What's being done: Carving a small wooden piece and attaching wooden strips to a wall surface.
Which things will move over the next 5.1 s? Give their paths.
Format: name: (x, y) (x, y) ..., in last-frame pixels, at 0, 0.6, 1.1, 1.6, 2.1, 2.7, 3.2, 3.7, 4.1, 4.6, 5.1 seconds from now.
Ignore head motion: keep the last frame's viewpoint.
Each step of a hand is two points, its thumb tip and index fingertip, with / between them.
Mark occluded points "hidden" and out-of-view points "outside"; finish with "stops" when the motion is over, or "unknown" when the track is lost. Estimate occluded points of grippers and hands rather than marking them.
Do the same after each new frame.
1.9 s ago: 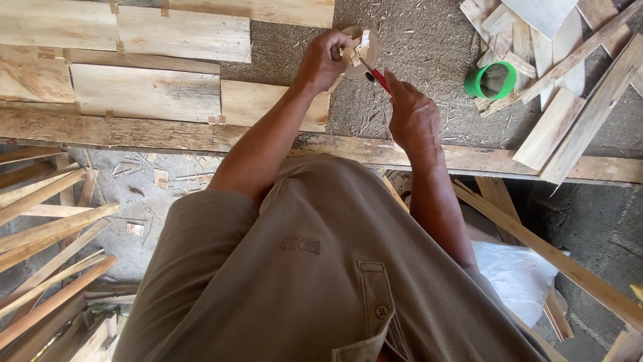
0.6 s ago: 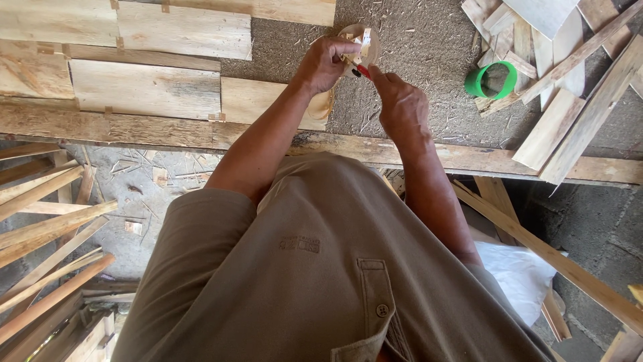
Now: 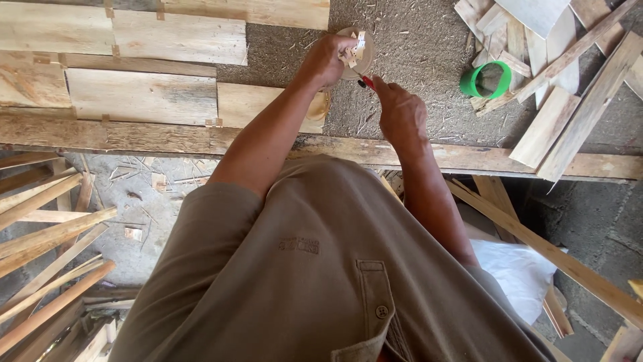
red utility knife: (368, 81) (376, 82) (386, 77) (373, 77) (365, 73) (363, 72) (362, 71) (357, 71) (367, 84) (383, 85) (369, 77)
strip of brown paper tape: (323, 98) (322, 97) (325, 98) (330, 94) (336, 93) (336, 94) (335, 94) (341, 97) (337, 99) (340, 99) (335, 95)
left hand: (338, 65)/(358, 41) (348, 62)/(356, 52) (348, 52)/(353, 51) (344, 57)/(346, 51) (347, 66)/(354, 50) (343, 65)/(353, 49) (343, 66)/(353, 51) (345, 67)/(353, 51) (344, 65)/(363, 42) (348, 62)/(352, 58) (346, 67)/(349, 56)
right hand: (395, 101)/(378, 79) (398, 103)/(385, 78) (403, 93)/(395, 72) (391, 94)/(382, 72) (388, 89)/(374, 68) (389, 90)/(373, 69) (390, 88)/(373, 67) (387, 95)/(367, 70) (395, 103)/(376, 83) (401, 104)/(391, 81) (390, 92)/(378, 73)

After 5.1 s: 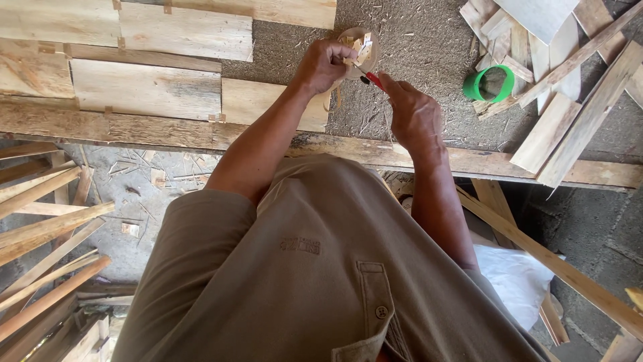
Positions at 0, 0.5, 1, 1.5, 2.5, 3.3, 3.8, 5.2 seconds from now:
strip of brown paper tape: (338, 96) (334, 95) (333, 95) (335, 97) (343, 63) (344, 64) (339, 62) (341, 56)
left hand: (349, 68)/(353, 57) (350, 67)/(356, 55) (349, 66)/(357, 53) (346, 64)/(364, 40) (347, 66)/(349, 54) (347, 65)/(351, 55) (345, 67)/(351, 52) (340, 62)/(351, 38)

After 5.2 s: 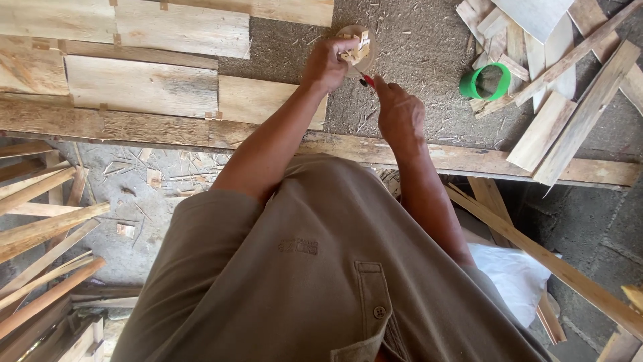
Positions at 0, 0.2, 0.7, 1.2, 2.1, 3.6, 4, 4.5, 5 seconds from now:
red utility knife: (368, 80) (376, 87) (407, 86) (408, 43) (400, 33) (448, 112) (450, 118) stops
strip of brown paper tape: (345, 58) (346, 64) (348, 79) (350, 93) stops
round dish of tape pieces: (356, 50) (356, 50) (356, 50) (356, 50) (368, 57) (402, 99) stops
long whitish veneer sheet: (535, 15) (535, 15) (535, 15) (535, 15) (535, 15) (535, 15) (535, 15) (535, 15) (549, 8)
left hand: (342, 64)/(353, 40) (341, 62)/(346, 34) (329, 51)/(318, 35) (277, 101)/(250, 93) (267, 132)/(240, 117) (284, 124)/(265, 106) (289, 133)/(283, 124) (285, 142)/(280, 132) (291, 140)/(286, 134)
right hand: (391, 101)/(379, 79) (400, 107)/(386, 86) (409, 116)/(399, 98) (364, 96)/(405, 46) (355, 89)/(394, 36) (407, 143)/(435, 114) (499, 118)/(492, 120) (546, 54)/(546, 59) (544, 56)/(544, 51)

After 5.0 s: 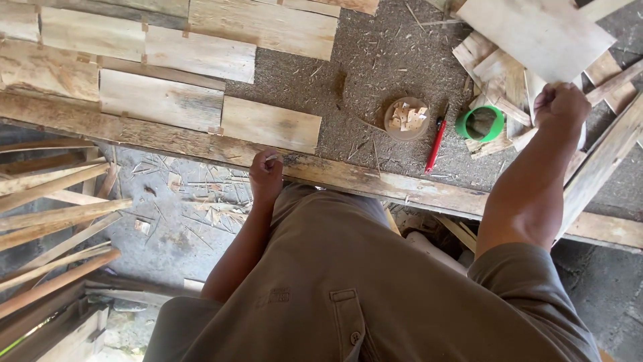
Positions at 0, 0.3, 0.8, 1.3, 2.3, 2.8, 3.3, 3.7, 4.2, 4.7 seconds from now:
long whitish veneer sheet: (535, 35) (616, 60) (617, 86) (602, 99) stops
short brownish veneer piece: hidden hidden hidden (433, 2) outside outside (355, 68) (372, 56) (398, 60) (398, 60)
left hand: (280, 158)/(275, 153) (282, 158)/(278, 150) (286, 157)/(282, 149) (279, 160)/(275, 153) (278, 157)/(275, 151) (279, 150)/(274, 142) (289, 137)/(284, 125) (280, 151)/(271, 130) (264, 164)/(251, 138) (271, 165)/(260, 139)
right hand: (559, 83)/(559, 78) (581, 111)/(579, 100) (582, 87)/(586, 84) (446, 23)/(443, 13) outside (530, 13)/outside (402, 71)/(400, 69) (403, 91)/(401, 81) (441, 96)/(461, 93) (495, 184)/(509, 180)

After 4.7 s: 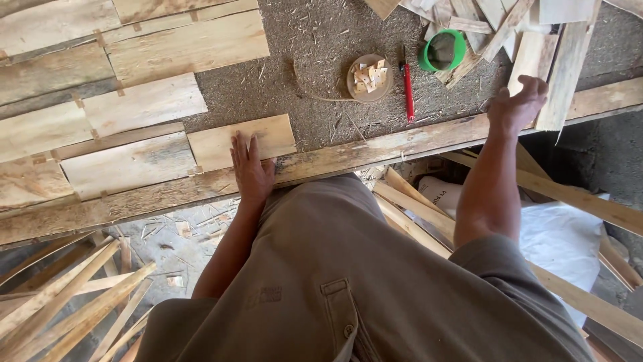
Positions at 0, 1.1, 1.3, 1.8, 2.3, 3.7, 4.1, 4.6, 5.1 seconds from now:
wide pale yellow veneer sheet: hidden outside (567, 0) outside (264, 57) (211, 60) (213, 59) (221, 55) (243, 52)
left hand: (273, 158)/(252, 135) (280, 162)/(262, 136) (281, 161)/(262, 133) (297, 137)/(281, 114) (261, 73)/(276, 62) (234, 77)/(226, 71) (234, 75)/(227, 68) (215, 65)/(208, 58) (212, 62)/(222, 82)
right hand: (507, 90)/(522, 79) (594, 10)/(582, 26) (619, 10)/(608, 17) (507, 27)/(495, 20) (332, 70)/(322, 67) (272, 75)/(275, 75) (276, 73)/(275, 75) (283, 76)/(274, 77) (279, 77)/(272, 73)

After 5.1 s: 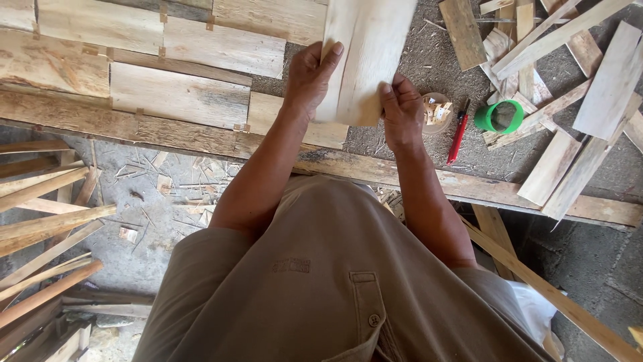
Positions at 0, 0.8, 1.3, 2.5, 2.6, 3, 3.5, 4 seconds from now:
wide pale yellow veneer sheet: (367, 50) (370, 85) (412, 78) (369, 98) (376, 87) (378, 69) (354, 58) (358, 18)
narrow pale veneer strip: hidden (340, 92) (291, 84) (357, 32) (370, 21) (410, 48) (592, 91) (569, 93)
left hand: (339, 46)/(331, 66) (346, 37)/(355, 42) (287, 19)/(295, 32) (342, 38)/(365, 37) (332, 39)/(350, 41) (359, 53)/(358, 51) (318, 47)/(321, 49) (323, 20)/(323, 22)
right hand: (385, 83)/(378, 77) (382, 103)/(375, 93) (443, 99)/(439, 92) (393, 119)/(387, 122) (396, 112)/(390, 114) (419, 91)/(416, 84) (577, 77)/(589, 81) (403, 58)/(396, 58)

